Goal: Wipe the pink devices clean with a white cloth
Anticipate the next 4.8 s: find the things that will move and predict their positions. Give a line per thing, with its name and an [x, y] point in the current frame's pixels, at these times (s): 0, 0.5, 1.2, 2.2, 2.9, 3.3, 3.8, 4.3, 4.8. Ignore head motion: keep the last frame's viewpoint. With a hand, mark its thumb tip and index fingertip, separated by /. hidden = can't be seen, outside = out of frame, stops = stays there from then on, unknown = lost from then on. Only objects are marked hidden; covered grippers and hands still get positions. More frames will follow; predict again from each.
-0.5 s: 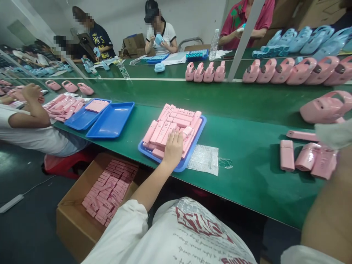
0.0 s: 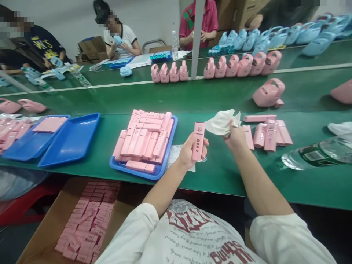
white cloth: [221, 122] [200, 138] [224, 129] [218, 130] [212, 141] [209, 149] [217, 151] [213, 140] [221, 132]
pink rectangular device: [198, 142] [198, 142] [199, 143] [205, 147] [199, 144] [194, 128] [232, 132] [236, 130] [236, 130]
right hand: [229, 117]/[222, 119] [200, 151]/[192, 142] [241, 123]/[222, 120] [235, 131]/[214, 130] [222, 126]/[214, 128] [209, 151]/[206, 150] [222, 155]/[214, 151] [215, 135]/[212, 139] [220, 130]/[218, 125]

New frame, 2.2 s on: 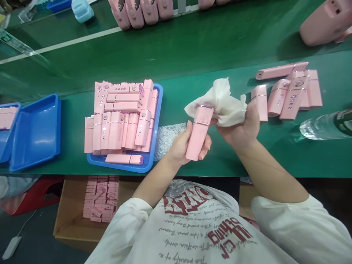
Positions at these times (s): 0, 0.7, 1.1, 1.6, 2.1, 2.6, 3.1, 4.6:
white cloth: [220, 104] [210, 119] [205, 126] [217, 135] [210, 118] [222, 103] [185, 132] [190, 121]
pink rectangular device: [199, 133] [192, 123] [184, 101] [238, 101] [246, 97] stops
pink rectangular device: hidden hidden hidden hidden hidden [197, 119] [202, 112] [199, 128]
left hand: [192, 117]/[212, 135] [197, 121]/[195, 115] [195, 109]/[178, 98] [239, 102]/[232, 97] [148, 140]/[142, 132] [195, 120]/[205, 120] [194, 118]/[207, 123] [191, 116]/[205, 120]
right hand: [251, 104]/[212, 104] [224, 95]/[212, 98] [205, 130]/[201, 128] [224, 142]/[211, 134] [213, 111]/[209, 116] [222, 101]/[218, 93] [201, 141]/[190, 137] [208, 134]/[197, 132]

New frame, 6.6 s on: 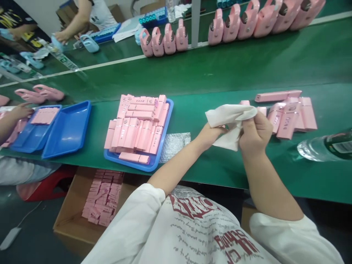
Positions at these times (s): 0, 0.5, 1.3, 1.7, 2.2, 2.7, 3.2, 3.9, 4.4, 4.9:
white cloth: [230, 121] [226, 127] [239, 107] [204, 112] [238, 111] [239, 120] [232, 118] [221, 115] [213, 131] [233, 120]
pink rectangular device: [244, 106] hidden hidden [236, 119] stops
pink rectangular device: hidden hidden [213, 125] [200, 133] [202, 128] [204, 125] [205, 128] [209, 135] [198, 130] [206, 121]
left hand: [228, 133]/[233, 118] [133, 135]/[122, 130] [199, 111]/[217, 124] [182, 115]/[209, 123] [187, 115]/[213, 124] [201, 122]/[215, 126] [199, 118]/[214, 129] [199, 120]/[222, 133] [191, 118]/[203, 127] unknown
right hand: [244, 116]/[234, 118] [239, 116]/[230, 122] [228, 119]/[227, 110] [208, 130]/[200, 122] [252, 104]/[240, 103] [253, 109]/[243, 102] [243, 120]/[230, 122] [234, 115]/[221, 120] [218, 120]/[221, 132] [250, 108]/[244, 122]

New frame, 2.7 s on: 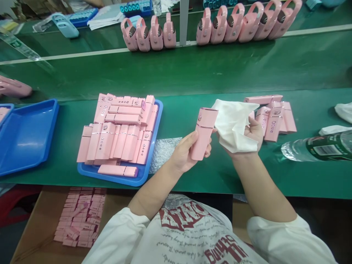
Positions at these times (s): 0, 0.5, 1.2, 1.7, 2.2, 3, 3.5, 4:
white cloth: [234, 125] [231, 125] [219, 121] [210, 138] [230, 126] [225, 127] [229, 120] [220, 122]
pink rectangular device: [203, 134] [202, 136] [205, 143] [192, 135] [201, 126] [219, 106] stops
left hand: [199, 131]/[213, 134] [195, 124]/[211, 136] [194, 126]/[220, 141] [184, 123]/[198, 132] unknown
right hand: [248, 115]/[238, 107] [244, 128]/[228, 129] [234, 122]/[218, 126] [216, 128]/[218, 139] [250, 115]/[241, 128] [240, 114]/[235, 115] [240, 117]/[228, 109] [221, 128]/[210, 123]

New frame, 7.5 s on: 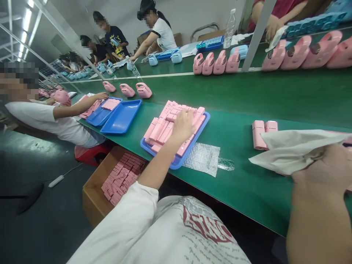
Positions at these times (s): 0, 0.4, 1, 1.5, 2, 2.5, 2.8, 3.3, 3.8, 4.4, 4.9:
white cloth: [294, 150] [286, 150] [273, 146] [302, 154] [268, 167] [254, 178] [268, 172] [247, 125] [303, 125] [303, 145] [253, 137]
pink rectangular device: hidden hidden [231, 116] [256, 144] [260, 152] [223, 128] [227, 132] [233, 138] [240, 146] [238, 144] [236, 158]
left hand: [196, 127]/[198, 117] [186, 126]/[189, 123] [214, 123]/[215, 120] [250, 155]/[254, 141] [255, 165]/[258, 155] [229, 127]/[233, 129] [226, 126]/[239, 127] [209, 125]/[250, 132] [227, 133]/[250, 146] [230, 134]/[250, 149] [243, 139]/[248, 153]
right hand: [313, 146]/[329, 152] [307, 146]/[317, 148] [309, 134]/[286, 133] [348, 136]/[312, 134] [299, 148]/[273, 139] [244, 166]/[238, 169] [267, 158]/[258, 145] [229, 147]/[218, 134] [318, 120]/[292, 111] [328, 140]/[331, 124] [241, 151]/[231, 141]

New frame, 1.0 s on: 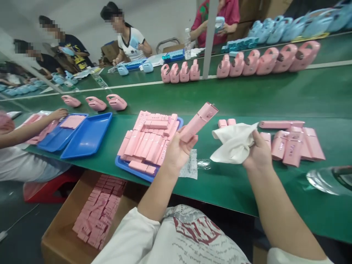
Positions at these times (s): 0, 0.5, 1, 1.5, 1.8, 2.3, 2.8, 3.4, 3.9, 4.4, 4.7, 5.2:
white cloth: [234, 142] [254, 146] [232, 164] [226, 175] [234, 167] [210, 129] [248, 124] [250, 141] [217, 138] [229, 159] [240, 173] [243, 176]
pink rectangular device: [198, 122] [222, 143] [226, 150] [195, 133] [198, 136] [202, 142] [208, 148] [207, 147] [209, 158] [203, 138] [229, 128] [250, 134]
left hand: [184, 131]/[185, 127] [219, 155]/[220, 141] [224, 163]/[225, 153] [197, 133]/[202, 133] [195, 132]/[206, 131] [182, 133]/[215, 133] [196, 139]/[217, 146] [199, 140]/[217, 150] [212, 141]/[218, 152] [206, 137]/[205, 134] [229, 138]/[232, 125] [218, 109]/[216, 102]
right hand: [255, 128]/[240, 130] [276, 127]/[256, 129] [249, 144]/[232, 138] [216, 166]/[214, 169] [232, 155]/[223, 144] [201, 151]/[189, 141] [256, 119]/[240, 113] [263, 135]/[262, 122] [212, 153]/[201, 145] [235, 156]/[230, 149] [254, 172]/[248, 166] [252, 177]/[250, 170]

